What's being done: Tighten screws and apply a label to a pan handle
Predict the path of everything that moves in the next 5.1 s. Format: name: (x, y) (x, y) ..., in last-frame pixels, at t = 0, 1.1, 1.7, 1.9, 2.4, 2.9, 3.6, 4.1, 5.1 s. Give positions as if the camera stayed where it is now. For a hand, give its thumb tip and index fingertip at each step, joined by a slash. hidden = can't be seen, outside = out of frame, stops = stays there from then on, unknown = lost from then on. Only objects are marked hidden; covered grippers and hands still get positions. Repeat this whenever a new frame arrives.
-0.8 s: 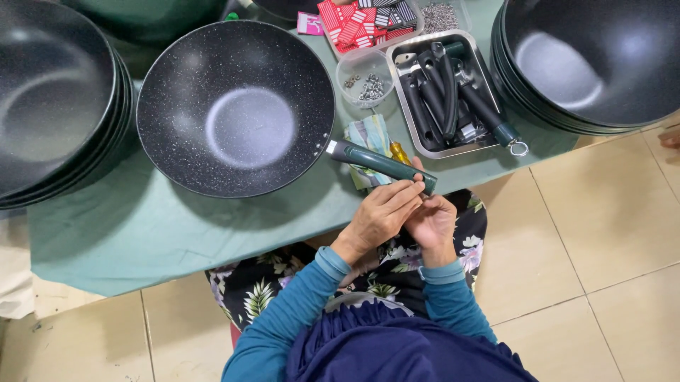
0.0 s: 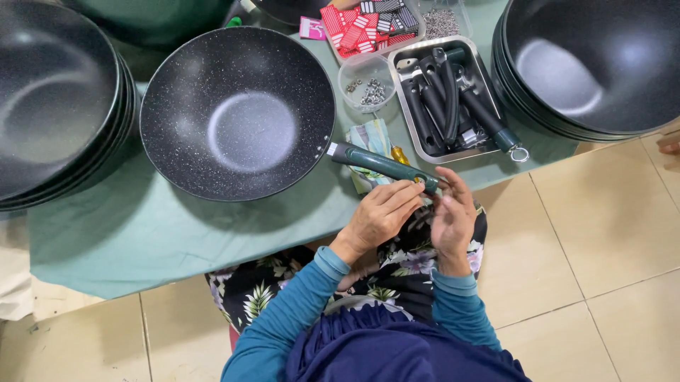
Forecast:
left hand: (425, 202)/(423, 195) (409, 196)/(410, 191) (405, 182)/(405, 177) (409, 181)/(409, 176) (414, 185)/(413, 172) (413, 181)/(414, 177) (410, 185)/(411, 180) (411, 189)/(413, 184) (402, 184)/(399, 181)
right hand: (445, 197)/(447, 169) (424, 184)/(423, 181) (415, 181)/(419, 175) (415, 182)/(431, 161) (417, 179)/(447, 153) (418, 179)/(447, 149) (411, 193)/(424, 134) (409, 196)/(413, 130) (410, 184)/(410, 180)

